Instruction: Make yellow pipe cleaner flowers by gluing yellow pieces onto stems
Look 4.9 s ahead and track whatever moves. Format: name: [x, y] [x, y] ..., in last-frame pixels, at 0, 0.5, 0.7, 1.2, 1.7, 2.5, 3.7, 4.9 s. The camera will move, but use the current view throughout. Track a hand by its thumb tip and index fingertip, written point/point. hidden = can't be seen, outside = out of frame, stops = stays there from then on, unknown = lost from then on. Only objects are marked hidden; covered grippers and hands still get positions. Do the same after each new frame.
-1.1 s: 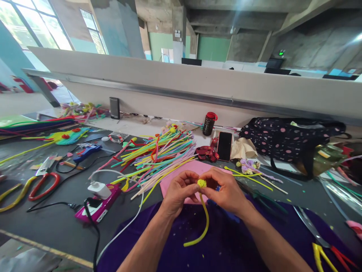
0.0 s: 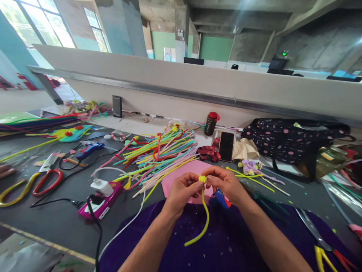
yellow pipe cleaner flower with stem: [203, 180] [203, 181] [203, 181] [203, 181] [191, 174] [192, 173] [198, 177] [208, 186]
left hand: [203, 183]/[202, 183] [205, 184]/[203, 184] [205, 185]/[204, 184] [205, 184]/[204, 184] [191, 177]/[193, 172] [192, 182]/[198, 172] [202, 184]/[203, 185] [207, 195]/[213, 201]
right hand: [207, 180]/[202, 177] [206, 181]/[203, 178] [206, 181]/[203, 179] [205, 180]/[203, 179] [196, 189]/[194, 191] [203, 185]/[207, 192] [209, 182]/[205, 177] [214, 187]/[204, 181]

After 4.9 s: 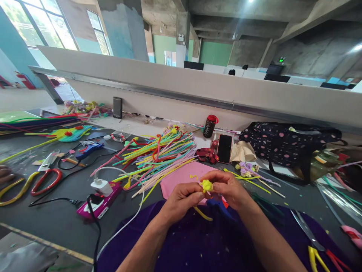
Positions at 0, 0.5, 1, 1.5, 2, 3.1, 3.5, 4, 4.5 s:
left hand: [205, 194]/[210, 200] [202, 185]/[202, 191] [200, 187]/[201, 196] [198, 185]/[200, 193] [197, 183]/[199, 190] [204, 187]/[200, 183] [202, 186]/[201, 180] [202, 185]/[202, 181] [203, 188]/[203, 182]
right hand: [212, 187]/[203, 181] [208, 180]/[202, 180] [210, 184]/[205, 181] [206, 191]/[201, 181] [205, 187]/[200, 176] [207, 187]/[201, 182] [211, 185]/[205, 172] [210, 182]/[205, 180] [208, 184]/[202, 179]

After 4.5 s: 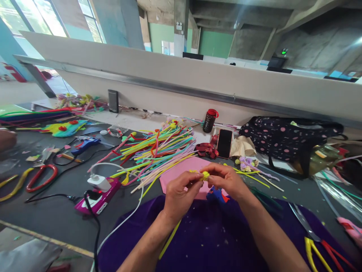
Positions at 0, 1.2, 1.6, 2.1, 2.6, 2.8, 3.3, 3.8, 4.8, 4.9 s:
yellow pipe cleaner flower with stem: [205, 175] [205, 177] [206, 179] [206, 179] [191, 172] [192, 172] [197, 173] [205, 179] stops
left hand: [203, 183]/[203, 178] [202, 185]/[203, 186] [202, 185]/[204, 186] [203, 184]/[204, 186] [198, 182]/[199, 179] [196, 181]/[196, 177] [196, 181]/[195, 185] [203, 185]/[202, 190] [205, 186]/[205, 192] [205, 187]/[205, 193]
right hand: [208, 179]/[202, 174] [208, 186]/[201, 172] [205, 187]/[199, 174] [205, 185]/[200, 178] [201, 187]/[198, 174] [197, 180]/[198, 177] [192, 189]/[191, 195] [210, 186]/[204, 172] [209, 182]/[205, 177] [209, 183]/[204, 178]

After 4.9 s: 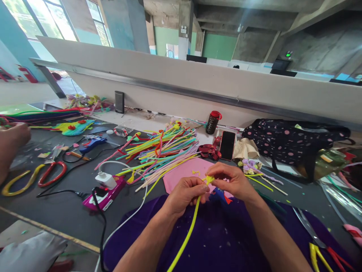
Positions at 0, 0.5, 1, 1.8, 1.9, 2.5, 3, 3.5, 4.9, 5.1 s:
yellow pipe cleaner flower with stem: [209, 180] [209, 177] [209, 178] [209, 177] [204, 173] [201, 173] [201, 172] [201, 169] [192, 165] [193, 165]
blue hot glue gun: [219, 196] [219, 196] [219, 196] [219, 196] [219, 196] [219, 196] [219, 196] [221, 198] [222, 180] [221, 180]
left hand: [209, 187]/[208, 193] [208, 183]/[206, 187] [208, 185]/[207, 188] [208, 183]/[205, 186] [204, 179]/[203, 183] [201, 183]/[199, 183] [202, 182]/[200, 182] [202, 177]/[201, 178] [195, 172]/[197, 173] [196, 173]/[198, 173]
right hand: [213, 183]/[208, 178] [215, 180]/[209, 171] [212, 175]/[209, 174] [215, 169]/[209, 171] [220, 164]/[211, 166] [216, 173]/[212, 171] [225, 204]/[228, 205] [227, 210]/[231, 204] [232, 195]/[218, 192] [231, 195]/[218, 195]

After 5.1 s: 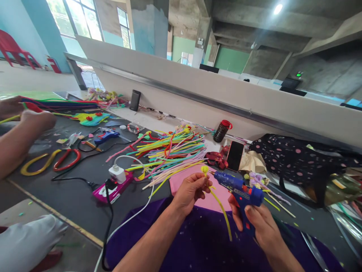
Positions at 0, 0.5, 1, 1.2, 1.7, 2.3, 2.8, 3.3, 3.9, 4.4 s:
blue hot glue gun: [239, 189] [237, 188] [235, 189] [234, 189] [237, 187] [234, 190] [232, 191] [232, 191] [236, 201] [226, 207]
left hand: [207, 178]/[209, 179] [208, 179]/[209, 180] [208, 179]/[209, 181] [207, 178]/[208, 180] [208, 178]/[208, 181] [206, 178]/[207, 180] [206, 177]/[207, 179] [205, 177]/[207, 179] [203, 174]/[204, 175] [201, 174]/[202, 175]
right hand: [245, 205]/[230, 204] [243, 204]/[229, 207] [239, 204]/[227, 208] [237, 205]/[227, 213] [241, 202]/[229, 204] [237, 206]/[226, 209] [235, 204]/[225, 210] [235, 206]/[224, 209] [238, 218]/[237, 206] [232, 222]/[234, 210]

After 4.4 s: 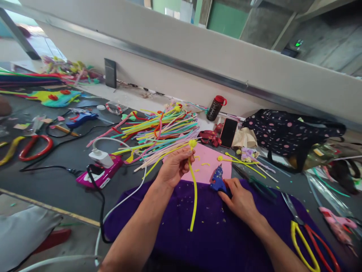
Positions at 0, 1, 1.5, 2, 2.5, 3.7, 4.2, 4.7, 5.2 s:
yellow pipe cleaner flower with stem: [192, 144] [200, 150] [207, 154] [207, 156] [209, 158] [211, 163] [212, 164] stops
small yellow pipe cleaner piece: hidden [209, 158] [210, 163] [210, 166] [212, 168] [218, 161] [216, 163] hidden hidden
left hand: [193, 153]/[194, 154] [200, 157]/[201, 161] [207, 162]/[207, 166] [208, 163]/[207, 168] [210, 165]/[208, 170] [209, 167]/[209, 173] [209, 168]/[210, 175] [210, 170]/[207, 178] [210, 171]/[210, 176]
right hand: [223, 193]/[225, 183] [211, 160]/[209, 157] [213, 164]/[211, 166] [213, 166]/[211, 167] [215, 168]/[213, 169] [223, 161]/[220, 162] [219, 164]/[216, 165] [218, 166]/[215, 167] [218, 166]/[215, 168]

